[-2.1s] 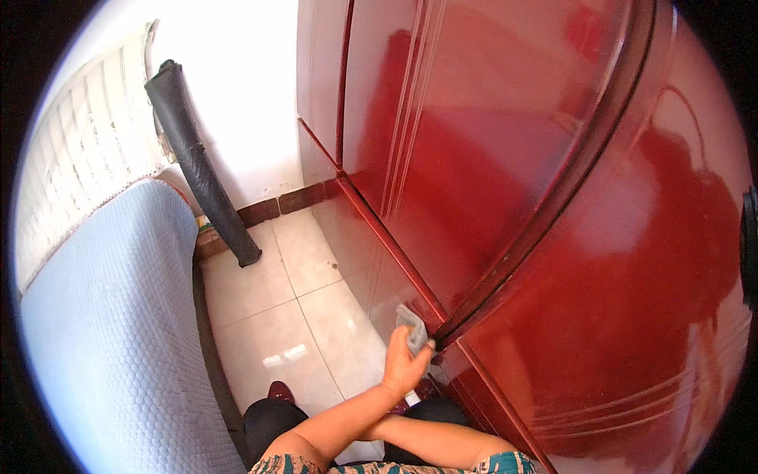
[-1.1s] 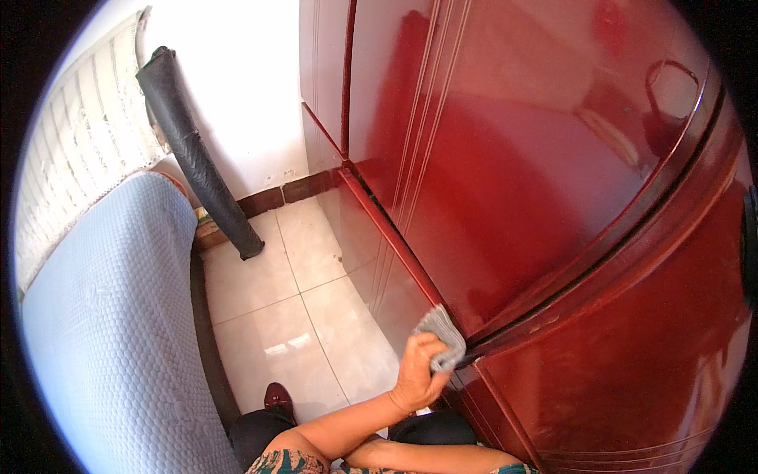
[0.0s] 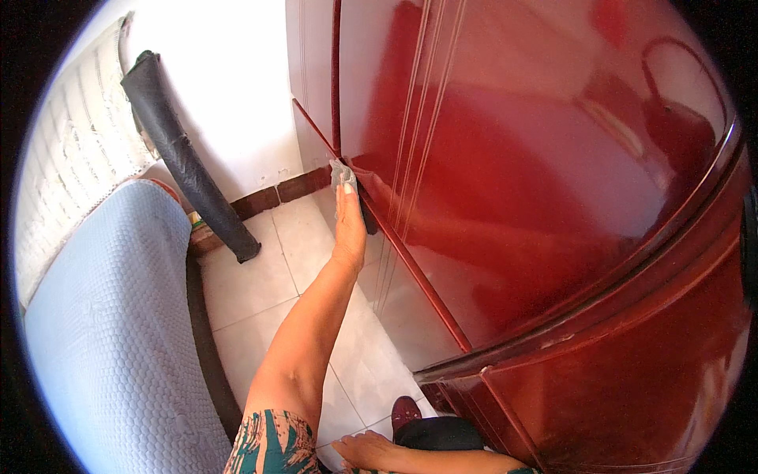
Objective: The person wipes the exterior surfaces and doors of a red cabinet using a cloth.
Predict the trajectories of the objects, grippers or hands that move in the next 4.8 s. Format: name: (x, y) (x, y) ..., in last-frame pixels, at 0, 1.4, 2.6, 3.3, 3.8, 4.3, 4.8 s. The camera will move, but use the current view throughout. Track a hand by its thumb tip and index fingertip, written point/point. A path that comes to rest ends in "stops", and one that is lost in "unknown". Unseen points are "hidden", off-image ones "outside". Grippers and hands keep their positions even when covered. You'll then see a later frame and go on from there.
grey folded cloth: (342, 177) (398, 290) (430, 335) (392, 335) (400, 276) (385, 322) (347, 223)
left hand: (351, 193)/(349, 184) (418, 313)/(392, 295) (467, 370)/(427, 333) (386, 318)/(409, 320) (428, 305)/(397, 273) (378, 309)/(398, 312) (345, 219)/(362, 225)
right hand: (342, 463)/(339, 448) (348, 461)/(339, 452) (350, 473)/(336, 462) (358, 465)/(358, 459) (351, 459)/(344, 450) (355, 462)/(352, 454) (344, 455)/(345, 450)

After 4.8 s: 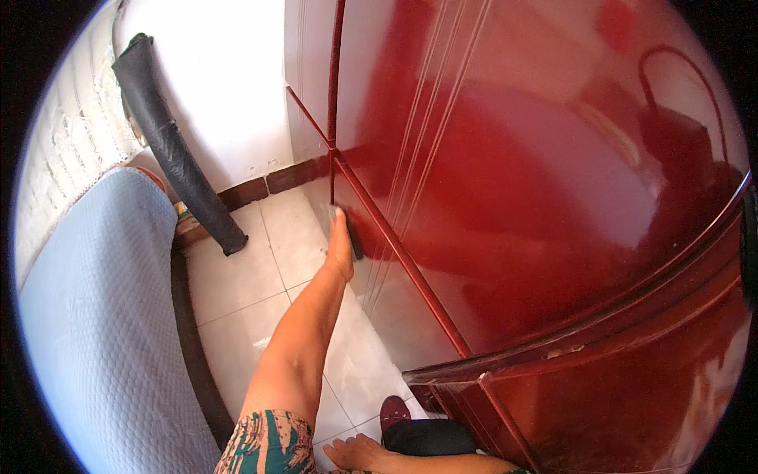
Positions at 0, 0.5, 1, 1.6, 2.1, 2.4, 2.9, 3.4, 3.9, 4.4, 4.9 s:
grey folded cloth: (338, 218) (377, 324) (345, 246) (390, 277) (334, 178) (363, 280) (341, 238) (392, 328) (391, 282) (432, 355) (375, 295)
left hand: (336, 213)/(352, 220) (369, 303)/(386, 307) (340, 239)/(350, 243) (403, 303)/(381, 278) (343, 193)/(339, 190) (380, 292)/(359, 278) (345, 241)/(350, 243) (412, 339)/(387, 321) (426, 326)/(391, 288) (447, 405)/(448, 372) (402, 322)/(376, 298)

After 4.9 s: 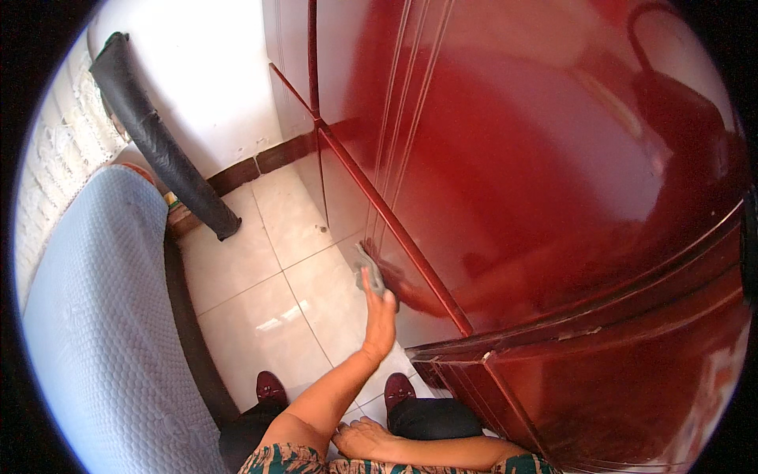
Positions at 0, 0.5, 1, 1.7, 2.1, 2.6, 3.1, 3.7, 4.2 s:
grey folded cloth: (370, 271) (401, 324) (352, 271) (377, 276) (450, 330) (363, 146) (354, 86) (431, 70) outside
left hand: (399, 299)/(370, 274) (420, 339)/(396, 324) (355, 265)/(374, 270) (390, 301)/(384, 282) (456, 379)/(454, 330) (391, 167)/(352, 129) (383, 113)/(340, 81) (486, 157)/(435, 55) outside
right hand: (342, 446)/(341, 439) (340, 454)/(335, 447) (342, 446)/(337, 435) (340, 443)/(333, 432) (331, 429)/(322, 417) (331, 431)/(332, 420) (329, 431)/(336, 439) (332, 433)/(332, 424) (328, 433)/(329, 422)

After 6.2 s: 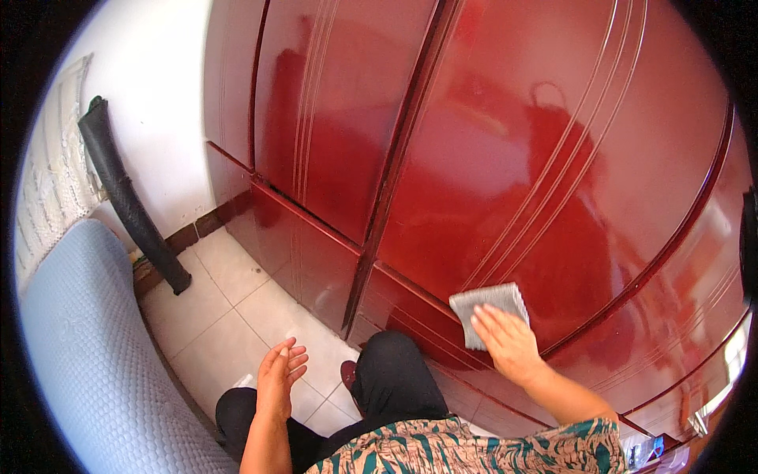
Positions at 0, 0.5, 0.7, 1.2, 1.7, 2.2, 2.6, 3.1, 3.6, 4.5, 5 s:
grey folded cloth: (488, 312) (396, 250) (396, 252) (560, 308) (409, 218) (602, 307) (513, 208) (512, 198) (608, 240) (645, 226) (528, 118)
left hand: (284, 349)/(292, 341) (271, 349)/(279, 343) (266, 348)/(274, 343) (247, 349)/(257, 340) (245, 349)/(254, 342) (240, 353)/(251, 341) (242, 351)/(251, 341) (243, 352)/(253, 344) (248, 350)/(256, 343) stops
right hand: (492, 342)/(480, 318) (404, 287)/(386, 262) (404, 287)/(385, 265) (530, 340)/(533, 310) (410, 263)/(396, 231) (560, 323)/(583, 295) (461, 255)/(482, 203) (469, 250)/(486, 195) (545, 255)/(589, 221) (587, 236)/(631, 205) (466, 166)/(496, 104)

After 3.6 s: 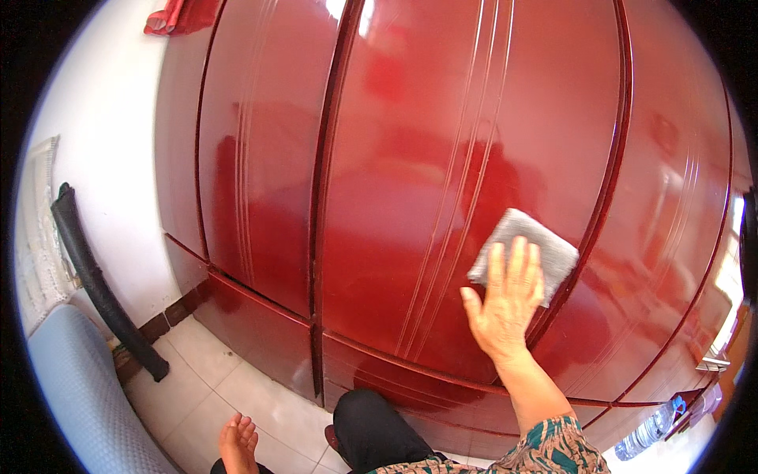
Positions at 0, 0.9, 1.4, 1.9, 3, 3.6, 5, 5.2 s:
grey folded cloth: (523, 256) (555, 231) (415, 175) (485, 143) (351, 242) (466, 360) (375, 361) (350, 351)
right hand: (467, 288)/(498, 246) (501, 260)/(533, 217) (373, 231)/(384, 173) (438, 190)/(455, 134) (342, 298)/(332, 250) (454, 392)/(442, 368) (384, 386)/(367, 372) (357, 377)/(343, 364)

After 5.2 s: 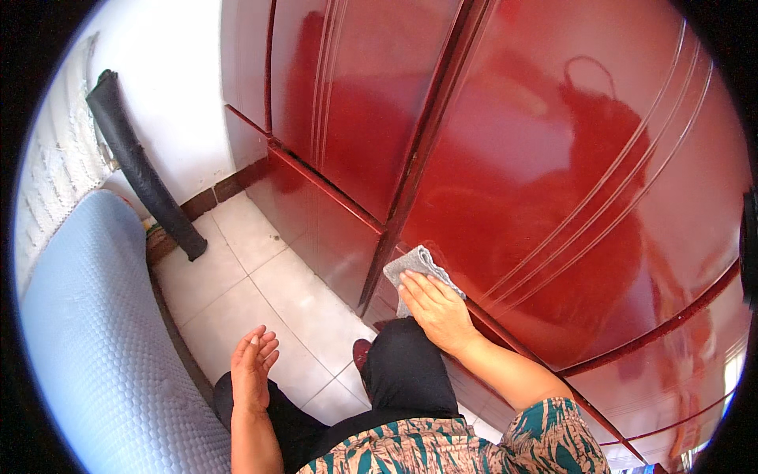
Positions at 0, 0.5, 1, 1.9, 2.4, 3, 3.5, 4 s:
grey folded cloth: (419, 276) (403, 268) (400, 265) (276, 306) (281, 309) (298, 292) (345, 310) (240, 339)
left hand: (254, 337)/(262, 329) (250, 340)/(257, 329) (199, 380)/(204, 373) (161, 392)/(156, 382) (171, 369)/(172, 368) (165, 409)/(161, 404) (184, 411)/(178, 405) (312, 414)/(310, 415)
right hand: (417, 309)/(407, 289) (398, 293)/(391, 275) (397, 285)/(387, 269) (288, 297)/(279, 302) (293, 301)/(283, 304) (302, 316)/(292, 309) (353, 331)/(338, 321) (256, 335)/(239, 333)

